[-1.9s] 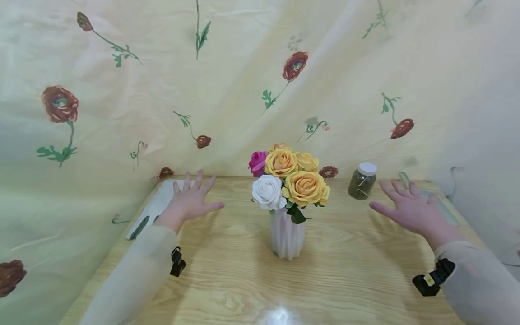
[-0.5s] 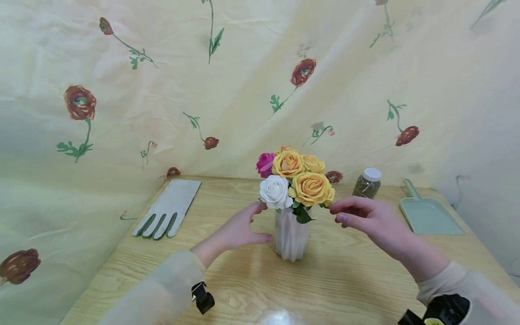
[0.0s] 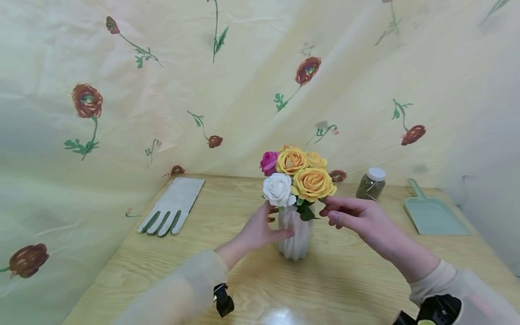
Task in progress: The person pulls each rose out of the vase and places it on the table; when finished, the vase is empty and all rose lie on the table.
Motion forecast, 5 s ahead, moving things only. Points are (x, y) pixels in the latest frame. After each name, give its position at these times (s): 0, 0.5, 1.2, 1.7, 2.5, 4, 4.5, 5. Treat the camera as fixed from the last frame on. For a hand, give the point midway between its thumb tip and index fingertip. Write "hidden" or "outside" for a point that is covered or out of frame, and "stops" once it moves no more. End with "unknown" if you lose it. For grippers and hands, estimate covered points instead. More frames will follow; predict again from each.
yellow rose: (314, 184) (314, 186) (306, 183) (314, 179) (352, 161) (488, 118) (460, 145) (441, 163)
right hand: (333, 208) (323, 203) (313, 192) (319, 188) (353, 178) (470, 129) unknown

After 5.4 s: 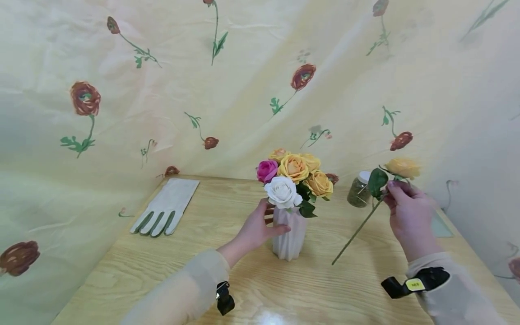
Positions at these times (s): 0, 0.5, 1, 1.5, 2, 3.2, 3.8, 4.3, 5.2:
yellow rose: (395, 175) (363, 189) (341, 201) (327, 210) (323, 215) (320, 223) stops
right hand: (397, 181) (367, 194) (347, 206) (335, 216) (332, 223) (337, 215) (328, 200) (323, 200) (326, 184)

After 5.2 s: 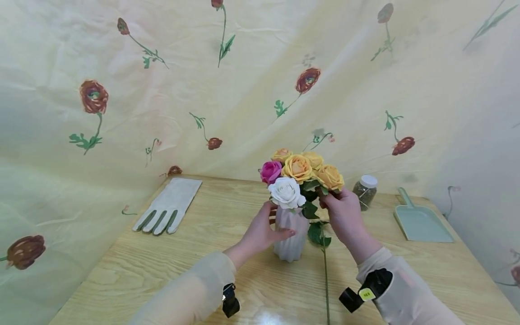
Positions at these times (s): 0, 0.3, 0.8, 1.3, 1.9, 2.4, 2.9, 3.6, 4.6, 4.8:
yellow rose: (330, 179) (341, 168) (369, 154) (395, 149) (437, 150) (445, 161) (451, 171) (409, 178) (350, 211) (343, 217)
right hand: (328, 186) (337, 175) (363, 160) (386, 157) (424, 155) unknown

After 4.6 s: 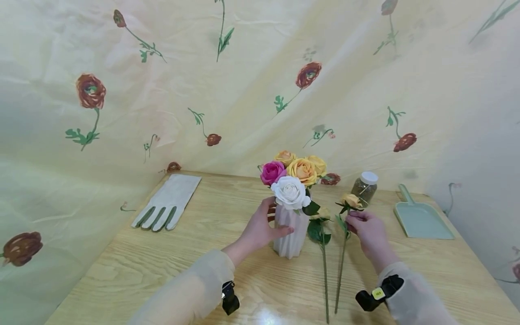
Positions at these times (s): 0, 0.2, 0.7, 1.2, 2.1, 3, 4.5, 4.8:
yellow rose: (350, 208) (343, 214) (335, 219) (332, 218) (337, 225) stops
yellow rose: (317, 166) (317, 166) (317, 166) (317, 166) (317, 166) (317, 166) (318, 160) (327, 155)
right hand: (356, 215) (350, 220) (342, 226) (341, 223) (339, 200) (319, 189) (323, 182) (329, 172)

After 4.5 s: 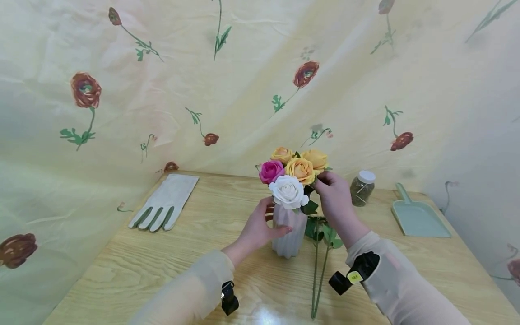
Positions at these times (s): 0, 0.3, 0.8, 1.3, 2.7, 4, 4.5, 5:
yellow rose: (315, 160) (325, 154) (337, 143) (351, 135) (476, 144) (369, 206) (352, 220) (346, 219)
right hand: (321, 181) (326, 171) (335, 159) (349, 151) (454, 150) (369, 212) (355, 226) (352, 225)

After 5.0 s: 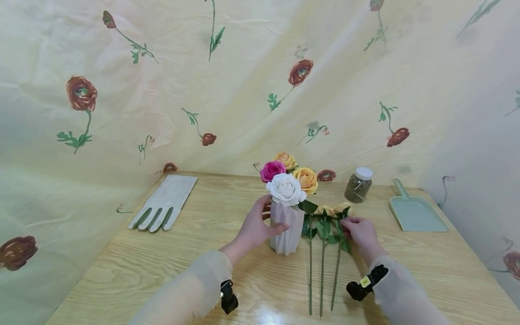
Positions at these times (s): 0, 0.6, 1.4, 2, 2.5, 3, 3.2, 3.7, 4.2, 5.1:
yellow rose: (342, 216) (342, 246) stops
yellow rose: (305, 181) (305, 181) (305, 181) (305, 181) (306, 181) (305, 175) (303, 173) (306, 167) (307, 172) (332, 141)
right hand: (349, 221) (358, 220) (340, 200) (319, 193) (314, 193) (312, 184) (311, 183) (311, 182) (309, 183) (330, 156)

